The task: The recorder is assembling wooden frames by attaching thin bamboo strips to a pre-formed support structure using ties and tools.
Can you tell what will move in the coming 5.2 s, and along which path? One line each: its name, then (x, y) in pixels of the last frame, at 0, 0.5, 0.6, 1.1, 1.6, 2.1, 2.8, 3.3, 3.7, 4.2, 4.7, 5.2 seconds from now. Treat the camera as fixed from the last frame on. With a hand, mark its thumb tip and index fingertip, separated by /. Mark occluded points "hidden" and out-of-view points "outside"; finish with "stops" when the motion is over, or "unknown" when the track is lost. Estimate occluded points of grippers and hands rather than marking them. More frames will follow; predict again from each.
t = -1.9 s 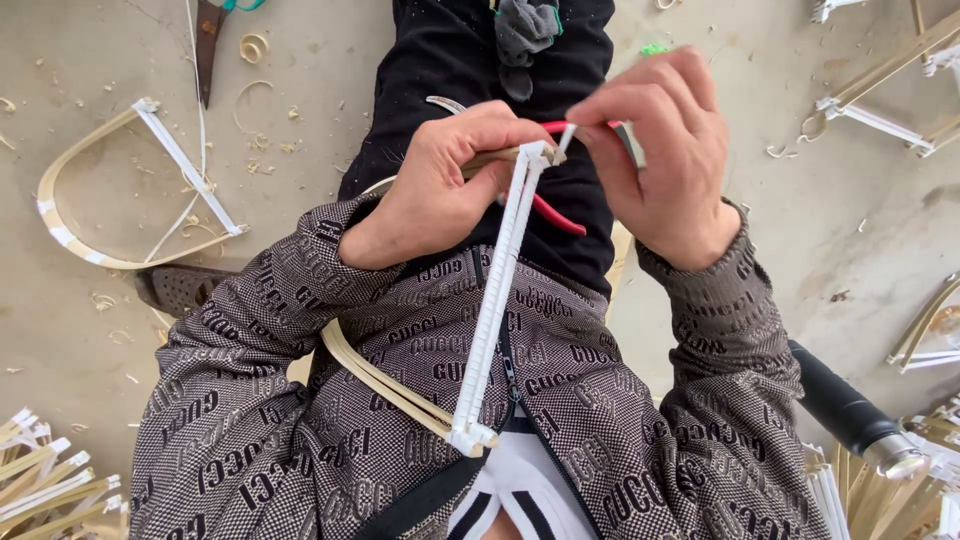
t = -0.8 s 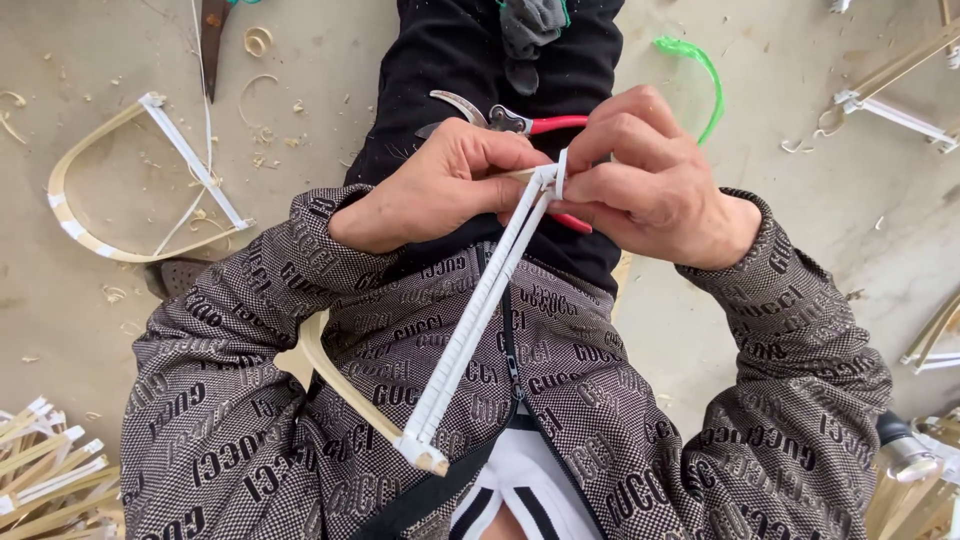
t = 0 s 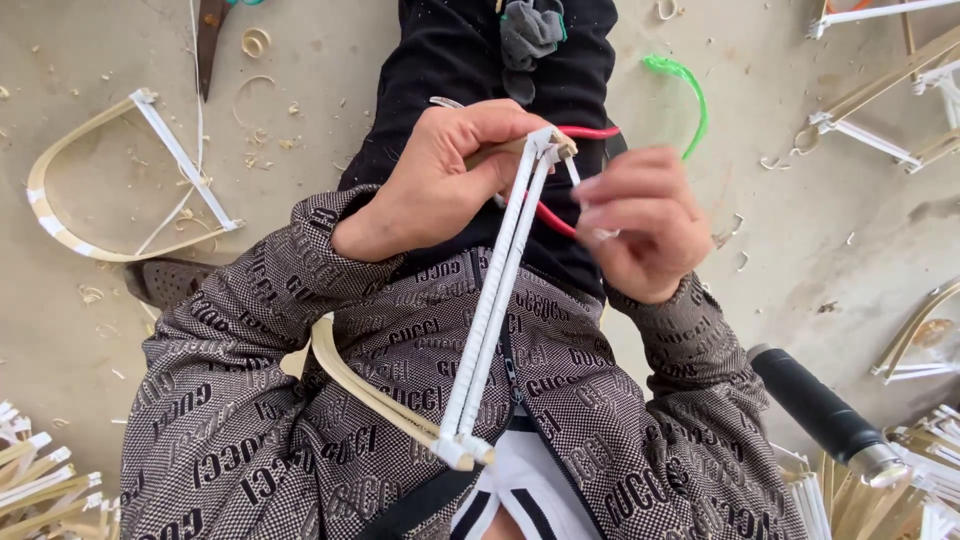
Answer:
D-shaped bamboo frame with white-wrapped crossbars: (480, 303) (482, 311) (478, 321) (483, 340) (474, 324) (479, 330) (487, 331) (493, 332) (492, 335) (484, 328) stops
left hand: (540, 156)/(565, 145) (541, 166)/(538, 156) (547, 177)/(533, 171) (545, 191)/(543, 182) (536, 171)/(562, 149) (537, 178)/(562, 155) (538, 184)/(558, 158) (547, 186)/(566, 165) (550, 186)/(574, 170) (540, 181)/(559, 159) stops
right hand: (582, 206)/(596, 205) (563, 237)/(574, 235) (580, 208)/(587, 203) (593, 139)/(599, 149) (576, 227)/(583, 206) (569, 202)/(576, 183) (585, 194)/(599, 186) (593, 195)/(601, 190) (594, 187)/(600, 175) (576, 190)/(589, 170) (581, 177)/(595, 167) (564, 186)/(581, 180)

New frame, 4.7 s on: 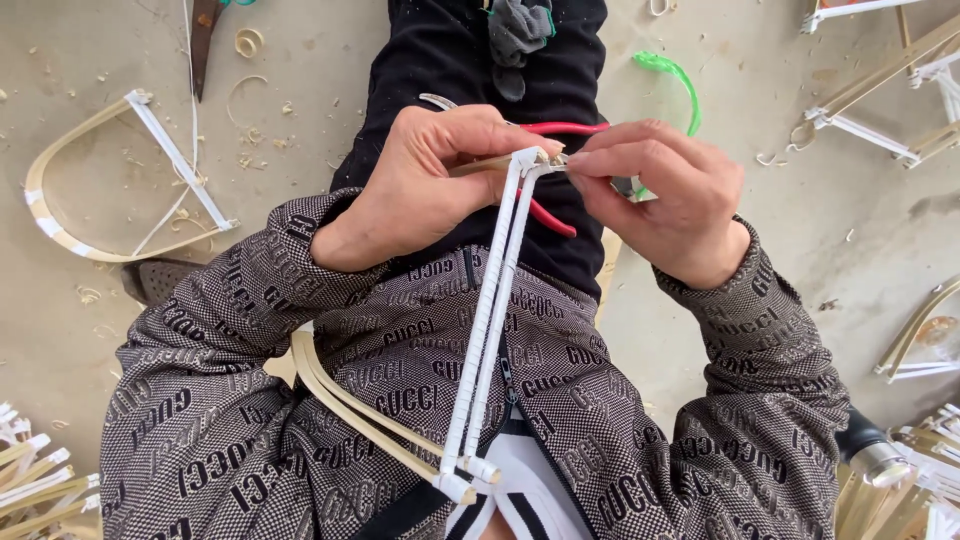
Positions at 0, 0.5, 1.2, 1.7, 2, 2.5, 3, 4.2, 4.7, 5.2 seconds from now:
D-shaped bamboo frame with white-wrapped crossbars: (477, 321) (480, 321) (480, 326) (463, 341) (460, 315) (475, 348) (469, 306) outside outside outside
left hand: (530, 175)/(550, 152) (531, 175)/(550, 151) (542, 176)/(564, 170) (548, 203)/(558, 211) (542, 176)/(539, 202) (534, 217)/(528, 226) (507, 166)/(503, 178) (507, 77)/outside (468, 38)/(492, 23) (483, 57)/(506, 46)
right hand: (575, 172)/(588, 161) (558, 181)/(574, 174) (564, 186)/(556, 159) (550, 203)/(553, 183) (539, 164)/(542, 151) (552, 208)/(546, 190) (530, 127)/(525, 128) (515, 57)/(563, 18) (538, 87)/(554, 89) (511, 79)/(523, 84)

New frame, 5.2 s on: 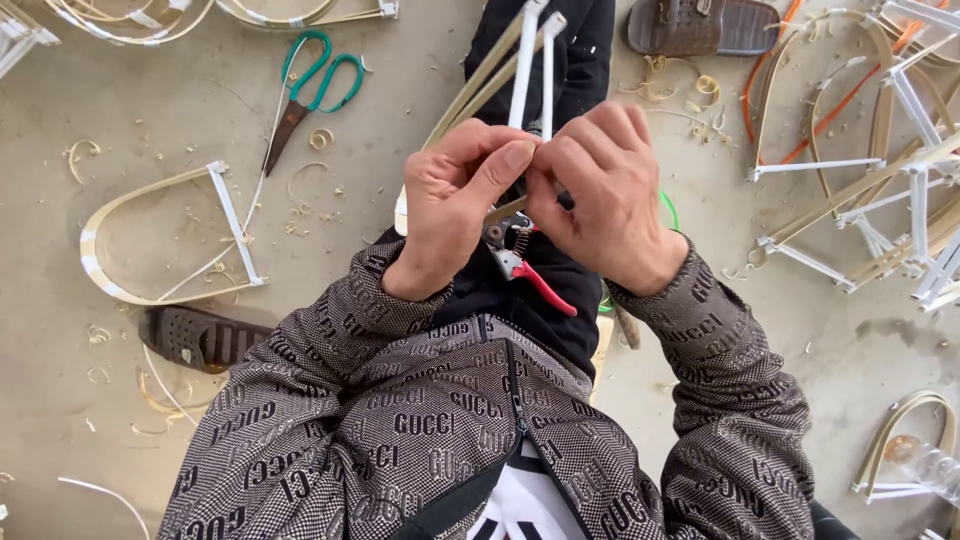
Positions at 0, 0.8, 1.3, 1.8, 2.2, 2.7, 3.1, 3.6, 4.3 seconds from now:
D-shaped bamboo frame with white-wrapped crossbars: (507, 102) (444, 153) (211, 122) (143, 142) (160, 91) (522, 21) (583, 31) (587, 42) hidden
teal-handled scissors: (302, 99) (302, 99) (302, 99) (284, 100) (386, 75) (577, 257) (629, 233) (630, 218) (697, 212)
left hand: (523, 151)/(536, 147) (439, 108)/(437, 120) (172, 117)/(150, 94) (167, 180)/(80, 148) (210, 143)/(159, 119) (522, 96)/(509, 64) (584, 113)/(586, 95) (583, 118)/(584, 94) (424, 55)/(403, 55)
right hand: (535, 169)/(545, 171) (725, 153)/(719, 181) (499, 159)/(491, 141) (327, 98)/(290, 73) (443, 98)/(437, 60) (571, 310)/(542, 242) (591, 275)/(571, 226) (596, 266)/(560, 224) (670, 221)/(683, 206)

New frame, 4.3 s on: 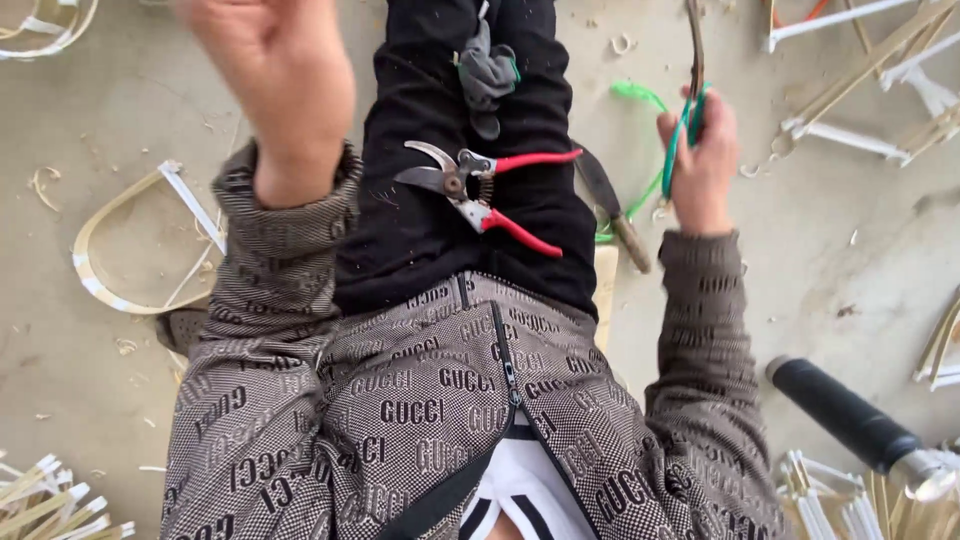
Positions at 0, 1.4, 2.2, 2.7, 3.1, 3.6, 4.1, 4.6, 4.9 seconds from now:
D-shaped bamboo frame with white-wrapped crossbars: hidden (454, 322) (525, 195) (464, 244) (233, 174) (450, 180) (597, 188) (583, 210) (518, 127)
teal-handled scissors: (691, 102) (648, 75) stops
red-handled pruning shears: (483, 187) (628, 170) (616, 74) (691, 90) (516, 128) (483, 195) stops
grey cloth glove: (486, 72) (486, 72) (486, 72) (486, 72) (486, 72) (482, 83) (478, 95) (468, 300) (594, 117)
left hand: outside (475, 180)/(504, 150) (463, 163)/(489, 69) (488, 118)/(513, 76) (324, 24)/(344, 12) (388, 47)/(396, 0) (425, 84)/(437, 37) (429, 93)/(461, 76) (267, 50)/(293, 52)
right hand: (667, 114)/(685, 91) (599, 169)/(609, 126) (552, 105)/(548, 79) (611, 110)/(660, 37) (501, 200)/(522, 100) (483, 85)/(485, 21) (471, 115)/(493, 74) (489, 309)/(467, 289) (605, 156)/(590, 123)

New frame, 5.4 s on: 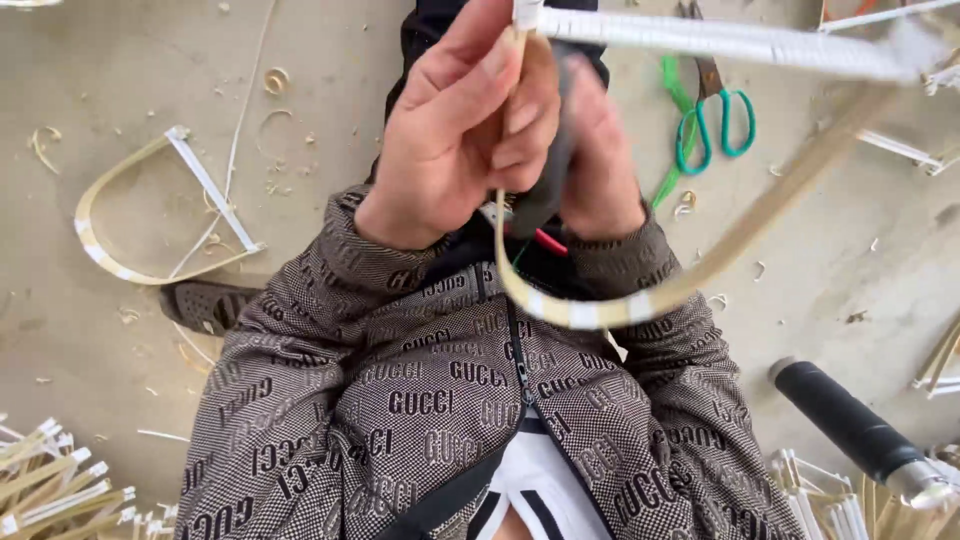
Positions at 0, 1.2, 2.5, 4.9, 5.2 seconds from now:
D-shaped bamboo frame with white-wrapped crossbars: (690, 150) (660, 178) (593, 64) hidden hidden
D-shaped bamboo frame with white-wrapped crossbars: (162, 210) (162, 210) (162, 210) hidden (332, 180)
red-handled pruning shears: (525, 222) (525, 222) (525, 222) (525, 222) (506, 188)
grey cloth glove: (549, 150) (562, 53) (615, 24) (519, 109) (519, 109)
left hand: (490, 33)/(511, 33) (509, 351)/(533, 325) (494, 159)/(544, 88) unknown
right hand: (602, 92)/(563, 66) (524, 73)/(551, 53) (596, 36)/outside (615, 123)/(618, 98) (521, 239)/(521, 158)

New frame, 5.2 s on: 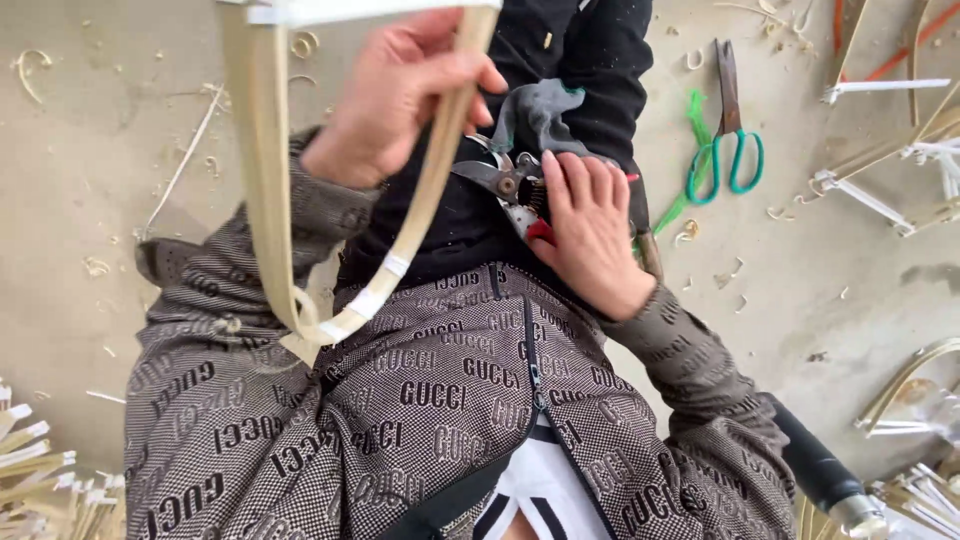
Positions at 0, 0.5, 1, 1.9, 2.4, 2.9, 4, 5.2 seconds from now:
D-shaped bamboo frame with white-wrapped crossbars: (353, 158) (460, 299) (448, 195) (527, 287) (467, 214) hidden (610, 226) hidden
red-handled pruning shears: (528, 187) (666, 174) (713, 143) (706, 137) (625, 161) (524, 198) stops
grey cloth glove: (540, 117) (540, 117) (540, 117) (540, 117) (540, 117) (540, 117) (477, 251) (665, 193)
left hand: (467, 57)/(488, 32) (505, 159)/(533, 133) (428, 62)/(451, 50) (570, 152)/(597, 122) (494, 106)/(519, 69) unknown
right hand: (531, 241)/(543, 160) (651, 185)/(687, 147) (613, 197)/(642, 135) (647, 169)/(687, 111) (599, 193)/(638, 122) (553, 187)/(562, 126) (480, 268)/(478, 253) (715, 154)/(674, 137)

